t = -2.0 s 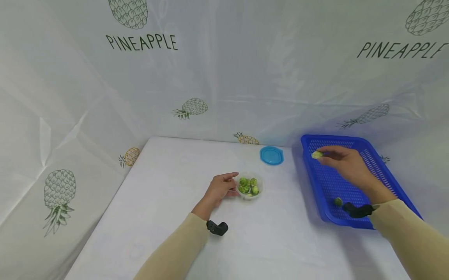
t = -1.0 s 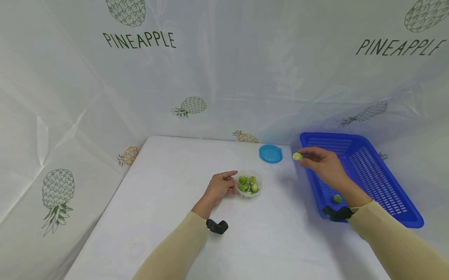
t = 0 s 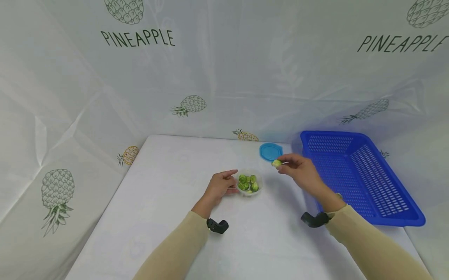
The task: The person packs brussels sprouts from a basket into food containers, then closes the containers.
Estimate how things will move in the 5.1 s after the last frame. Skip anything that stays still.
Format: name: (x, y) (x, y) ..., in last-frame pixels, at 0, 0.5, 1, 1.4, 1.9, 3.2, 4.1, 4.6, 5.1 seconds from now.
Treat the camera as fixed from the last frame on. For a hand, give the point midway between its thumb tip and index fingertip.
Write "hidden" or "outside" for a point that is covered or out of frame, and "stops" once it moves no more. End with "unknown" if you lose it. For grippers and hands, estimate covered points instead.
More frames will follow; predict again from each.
brussels sprout: (276, 163) (270, 168) (264, 174) (259, 177) (255, 186) stops
right hand: (281, 165) (274, 170) (267, 176) (263, 178) (262, 179) (263, 177) (290, 173) (326, 168) (342, 174)

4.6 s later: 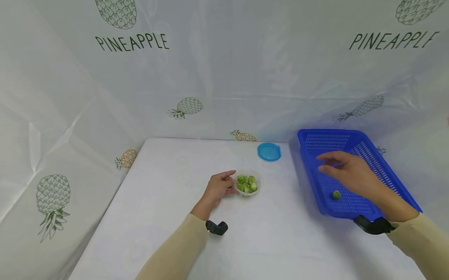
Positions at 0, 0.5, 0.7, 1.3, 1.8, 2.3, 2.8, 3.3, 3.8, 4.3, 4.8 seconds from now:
brussels sprout: (336, 194) (336, 194) (336, 194) (336, 194) (336, 195) (329, 192) (327, 182) (326, 178) (327, 173) (328, 169) (328, 164)
right hand: (323, 165) (339, 171) (344, 177) (344, 187) (340, 194) (334, 195) (330, 185) (329, 180) (330, 176) (332, 171) (333, 167)

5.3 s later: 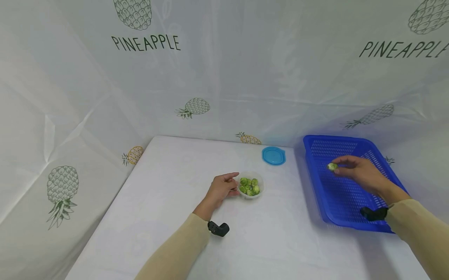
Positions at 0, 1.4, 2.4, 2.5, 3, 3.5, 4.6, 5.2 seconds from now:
brussels sprout: (332, 166) (294, 160) (267, 169) (265, 171) (258, 178) (256, 180) (253, 183) hidden
left hand: (239, 179) (240, 179) (240, 179) (240, 179) (240, 179) (240, 179) (240, 180) (237, 170)
right hand: (338, 169) (299, 161) (270, 172) (268, 173) (261, 179) (258, 181) (268, 170) (288, 154)

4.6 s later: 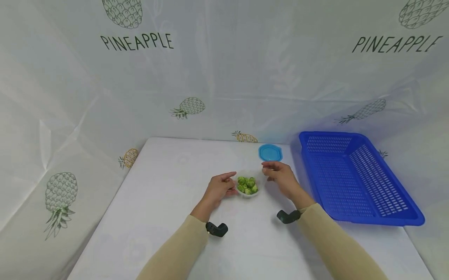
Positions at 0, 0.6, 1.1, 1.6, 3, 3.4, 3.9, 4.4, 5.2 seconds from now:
round light blue lid: (270, 153) (270, 153) (270, 153) (270, 153) (248, 149) (248, 157) (248, 174) (248, 179) (248, 181)
left hand: (237, 179) (234, 169) (234, 146) (236, 143) (239, 145) (238, 151) (237, 168) (237, 173) (238, 176)
right hand: (265, 168) (284, 151) (289, 145) (289, 145) (262, 148) (263, 154) (262, 170) (262, 176) (263, 178)

